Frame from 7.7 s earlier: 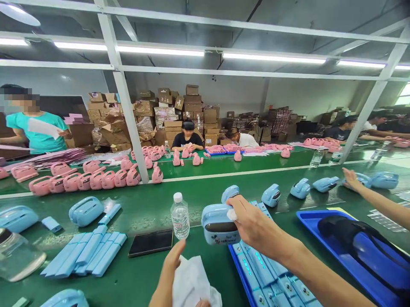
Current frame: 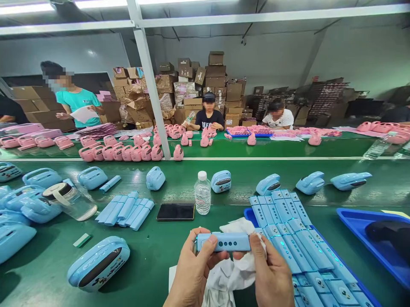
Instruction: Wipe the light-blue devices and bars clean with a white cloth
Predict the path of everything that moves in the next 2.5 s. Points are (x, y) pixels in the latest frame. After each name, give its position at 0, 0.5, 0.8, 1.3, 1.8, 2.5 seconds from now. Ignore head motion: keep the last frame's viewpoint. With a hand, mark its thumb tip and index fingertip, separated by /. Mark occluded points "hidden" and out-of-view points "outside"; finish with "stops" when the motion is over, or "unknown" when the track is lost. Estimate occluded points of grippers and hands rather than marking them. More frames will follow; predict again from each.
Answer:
white wiping cloth: (247, 252) (276, 242) (291, 238) (269, 201) (280, 223) (267, 233)
light-blue bar: (223, 242) (171, 188) (168, 186) (165, 182) stops
light-blue bar: hidden hidden hidden hidden (253, 240) (233, 244)
left hand: (216, 232)/(208, 235) (176, 177)/(173, 179) unknown

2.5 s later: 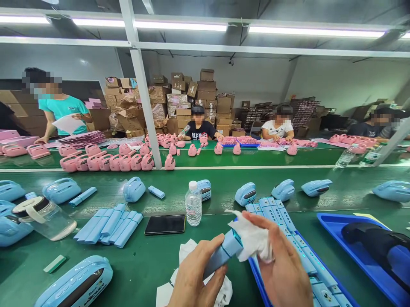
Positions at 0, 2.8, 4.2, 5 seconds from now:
white wiping cloth: (253, 239) hidden (227, 273) (181, 275)
light-blue bar: (222, 252) hidden (222, 258) (195, 281)
left hand: (221, 265)/(223, 237) (142, 279)/(150, 285) (197, 282)/(200, 258) (134, 284)/(132, 264)

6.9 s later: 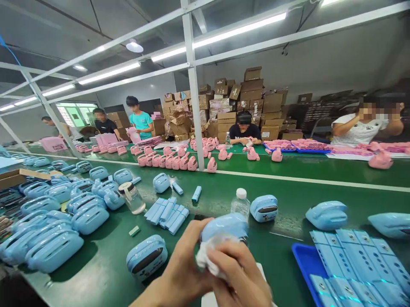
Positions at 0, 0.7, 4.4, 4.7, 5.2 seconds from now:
white wiping cloth: (213, 253) (286, 297) hidden hidden (277, 272)
light-blue device with handle: (224, 231) (245, 282) (200, 190) stops
light-blue device with handle: (264, 208) (264, 208) (197, 211) (227, 250) (242, 283)
left hand: (219, 261)/(214, 222) outside/(240, 257) (181, 186)/(186, 198) (213, 239)/(212, 250) outside/(229, 258)
right hand: (225, 269)/(214, 259) (262, 297)/(255, 253) unknown

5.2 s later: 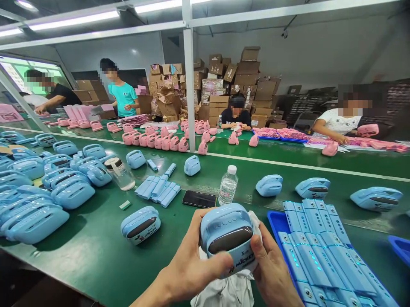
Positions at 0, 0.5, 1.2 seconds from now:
white wiping cloth: (256, 227) (261, 242) (259, 241)
light-blue device with handle: (227, 237) (232, 249) (233, 247)
left hand: (227, 251)/(220, 217) (236, 282)/(221, 223) (226, 255)/(228, 223)
right hand: (252, 237)/(243, 217) (248, 261)/(246, 225) (252, 254)/(243, 225)

